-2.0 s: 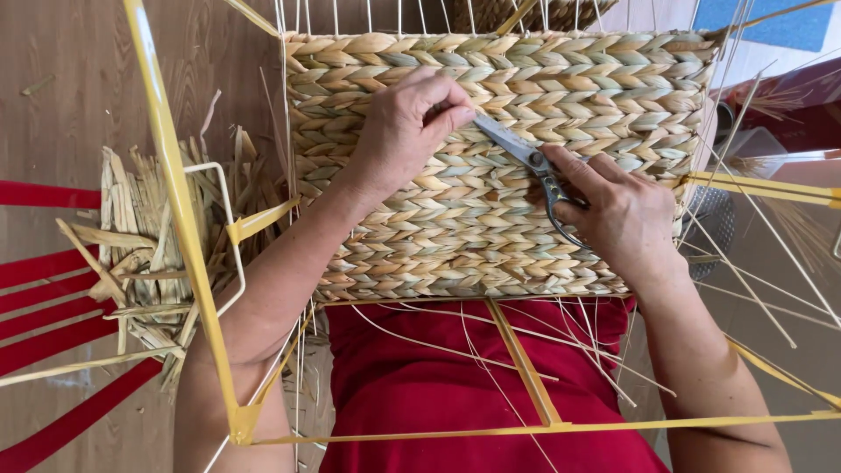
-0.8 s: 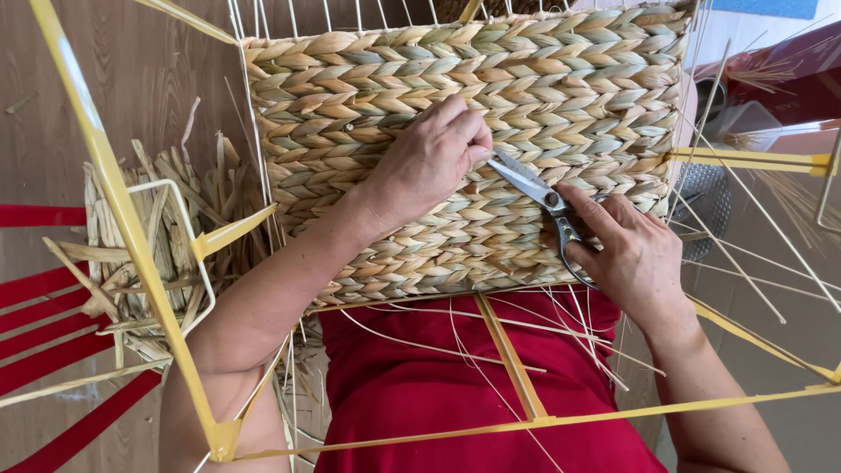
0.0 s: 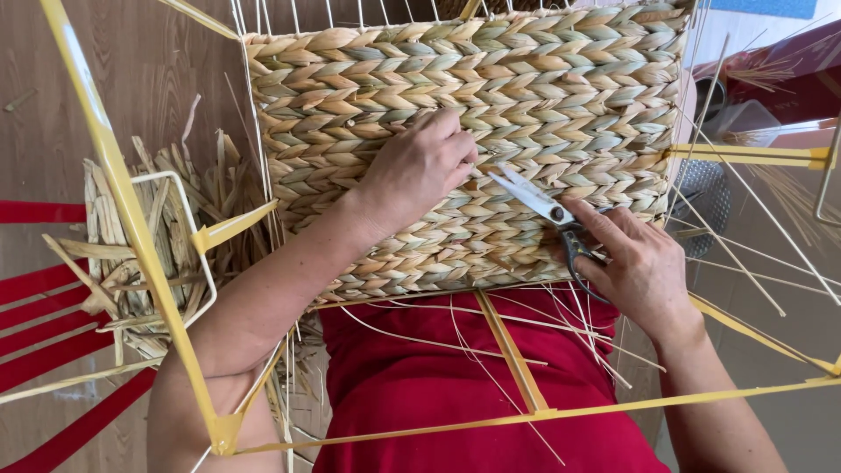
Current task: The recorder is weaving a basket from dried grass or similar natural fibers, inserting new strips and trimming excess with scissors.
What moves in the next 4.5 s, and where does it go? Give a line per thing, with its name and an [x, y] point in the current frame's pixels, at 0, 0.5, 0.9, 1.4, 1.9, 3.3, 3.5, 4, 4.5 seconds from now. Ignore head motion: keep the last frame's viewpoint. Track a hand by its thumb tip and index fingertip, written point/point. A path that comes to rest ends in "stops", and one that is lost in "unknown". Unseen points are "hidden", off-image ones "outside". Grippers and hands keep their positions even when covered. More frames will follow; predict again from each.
metal scissors with dark handles: [559, 214] [536, 208] [525, 207] [571, 232] [531, 224] [526, 258] [523, 259] [540, 261] [532, 265]
left hand: [471, 169]/[465, 159] [467, 166]/[456, 163] [466, 164]/[455, 161] [477, 185]/[484, 178] [471, 184]/[469, 184] [449, 241]/[439, 238] [455, 242]/[443, 238] [424, 205]/[430, 209] [449, 237]/[443, 224]
right hand: [571, 258]/[570, 200] [553, 253]/[546, 192] [541, 254]/[532, 187] [584, 275]/[581, 218] [551, 268]/[539, 204] [559, 301]/[526, 237] [557, 300]/[523, 239] [568, 305]/[541, 241] [560, 309]/[525, 246]

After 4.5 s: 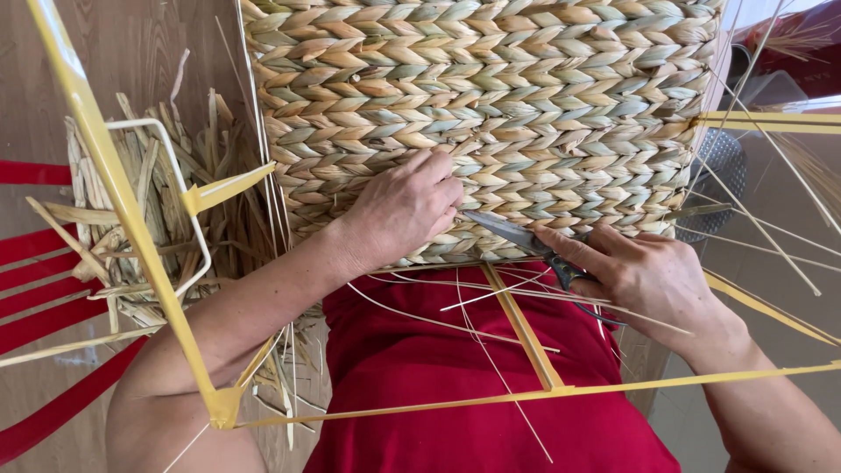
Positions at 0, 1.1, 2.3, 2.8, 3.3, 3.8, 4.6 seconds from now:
metal scissors with dark handles: [541, 246] [587, 257] [566, 255] [561, 262] [545, 260] [638, 276] [607, 274]
left hand: [455, 214]/[449, 201] [511, 230]/[507, 214] [509, 188]/[500, 184] [480, 246]/[479, 238] [485, 238]/[484, 229] [527, 266]/[543, 232] [563, 237]/[558, 226]
right hand: [568, 293]/[535, 226] [611, 308]/[598, 243] [579, 301]/[572, 241] [591, 309]/[567, 245] [572, 299]/[549, 244] [639, 316]/[653, 264] [612, 312]/[621, 264]

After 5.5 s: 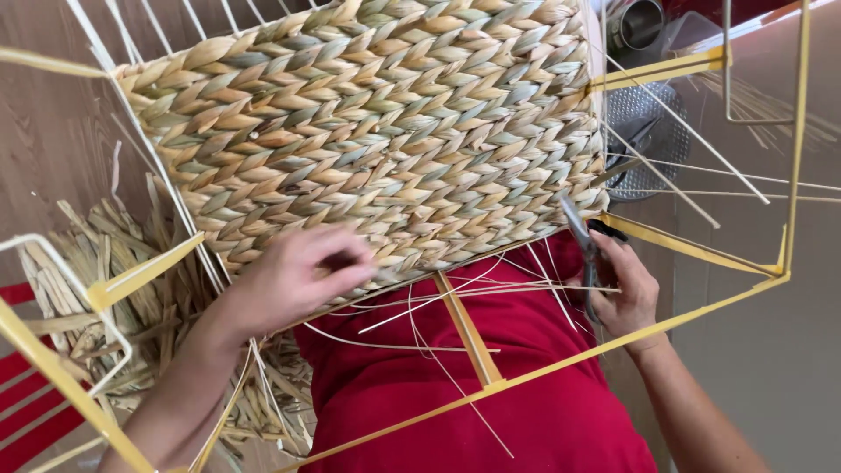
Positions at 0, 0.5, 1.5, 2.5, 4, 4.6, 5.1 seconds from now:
metal scissors with dark handles: [586, 243] [597, 245] [593, 272] [579, 242] [580, 246] [578, 241] [584, 253]
short dried grass offcut: [619, 169] [619, 169] [624, 171] [608, 183] [603, 176] [603, 173] [651, 167]
left hand: [370, 275]/[363, 270] [195, 393]/[201, 367] [608, 189]/[597, 172] [591, 189]/[591, 184] [590, 191]/[582, 183] [590, 188]/[578, 183] [616, 178]/[610, 167]
right hand: [578, 276]/[597, 232] [583, 290]/[609, 248] [574, 304]/[604, 264] [568, 277]/[594, 232] [565, 281]/[592, 242] [563, 275]/[592, 233] [583, 301]/[600, 242]

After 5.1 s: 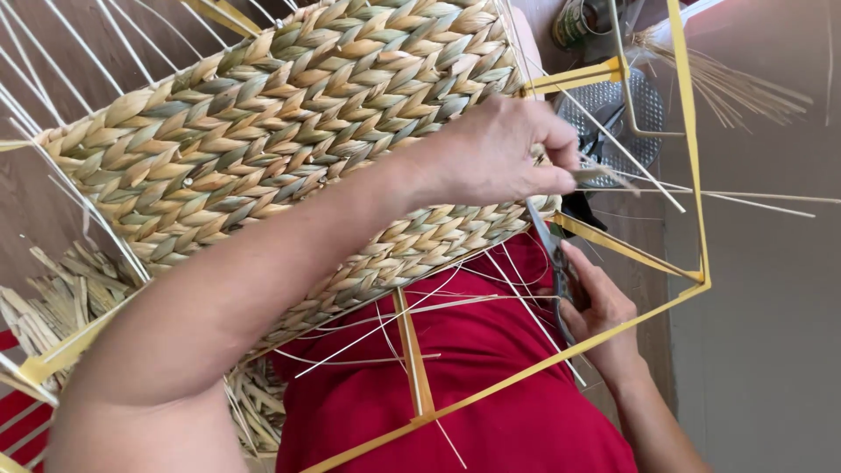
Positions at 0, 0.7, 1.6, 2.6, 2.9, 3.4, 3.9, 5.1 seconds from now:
metal scissors with dark handles: [555, 254] [550, 247] [551, 255] [523, 212] [528, 213] [517, 193] [511, 192] [499, 164]
left hand: [566, 186]/[561, 174] [485, 179]/[481, 181] [499, 155]/[494, 154] [517, 143]/[507, 136] [512, 86]/[508, 88] [484, 100]/[485, 88] [478, 105]/[472, 104] [460, 67]/[453, 57]
right hand: [559, 301]/[568, 243] [573, 301]/[563, 242] [558, 307]/[563, 242] [519, 250]/[536, 201] [523, 252]/[543, 206] [495, 242]/[532, 183] [492, 239]/[528, 182] [482, 228]/[517, 159]

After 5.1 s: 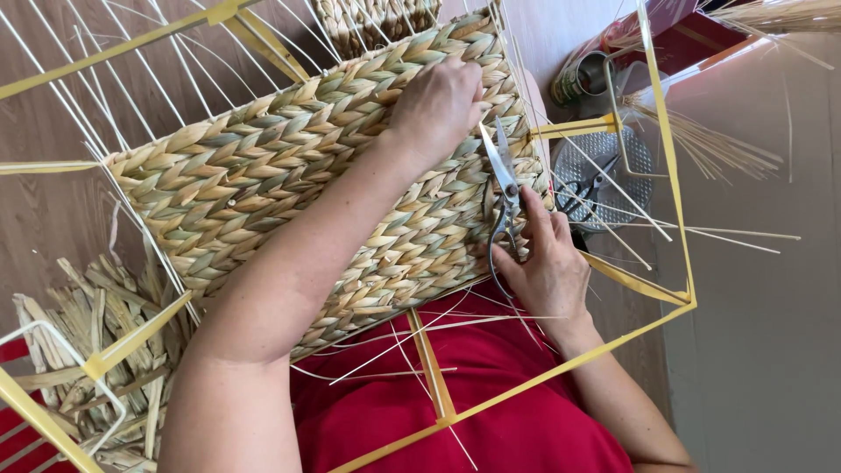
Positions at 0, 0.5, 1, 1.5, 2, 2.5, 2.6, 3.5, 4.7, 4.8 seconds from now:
metal scissors with dark handles: [511, 192] [507, 167] [506, 173] [488, 153] [466, 95] [465, 91] [462, 89] [490, 162] [481, 163] [475, 160]
left hand: [477, 105]/[470, 97] [489, 95]/[480, 92] [428, 12]/[434, 16] [443, 19]/[442, 19] [438, 25]/[438, 20] [438, 20]/[437, 11] [439, 24]/[437, 15] [441, 81]/[432, 75] [418, 110]/[404, 89] [421, 107]/[411, 88]
right hand: [494, 251]/[529, 188] [496, 217]/[523, 163] [501, 218]/[521, 168] [481, 203]/[502, 147] [463, 147]/[483, 91] [458, 145]/[481, 87] [445, 144]/[478, 84] [468, 211]/[502, 156] [481, 215]/[493, 155] [471, 211]/[487, 151]

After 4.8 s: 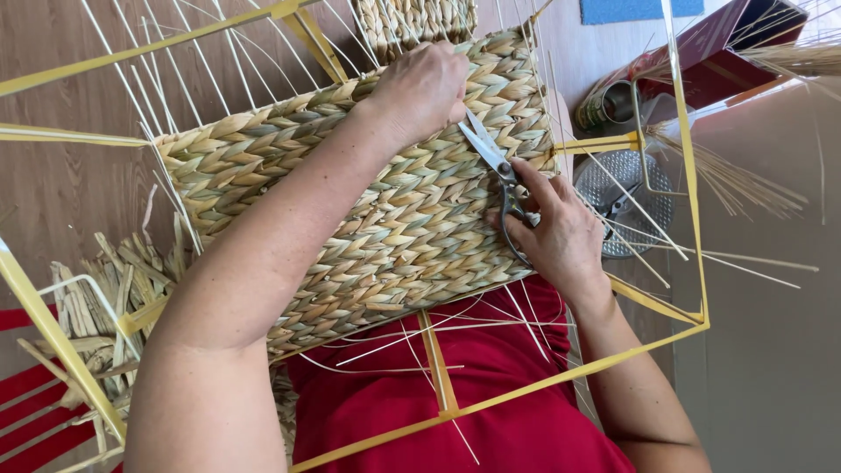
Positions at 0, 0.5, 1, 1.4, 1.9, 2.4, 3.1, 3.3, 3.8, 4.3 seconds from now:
metal scissors with dark handles: [505, 169] [505, 167] [524, 213] [519, 208] [515, 202] [543, 226] [527, 225] [527, 224] [532, 227] [501, 247]
left hand: [455, 115]/[447, 96] [467, 76]/[474, 73] [463, 103]/[470, 116] [473, 132]/[470, 133] [473, 139]/[471, 126] [491, 161]/[485, 151] [481, 153]/[477, 146] [479, 160]/[474, 153] [466, 153]/[464, 158] [448, 172]/[448, 171]
right hand: [497, 219]/[517, 161] [510, 214]/[515, 161] [528, 262]/[538, 204] [521, 256]/[529, 200] [515, 249]/[525, 195] [523, 269]/[556, 221] [527, 272]/[540, 222] [529, 273]/[541, 222] [536, 275]/[547, 222] [514, 296]/[512, 238]

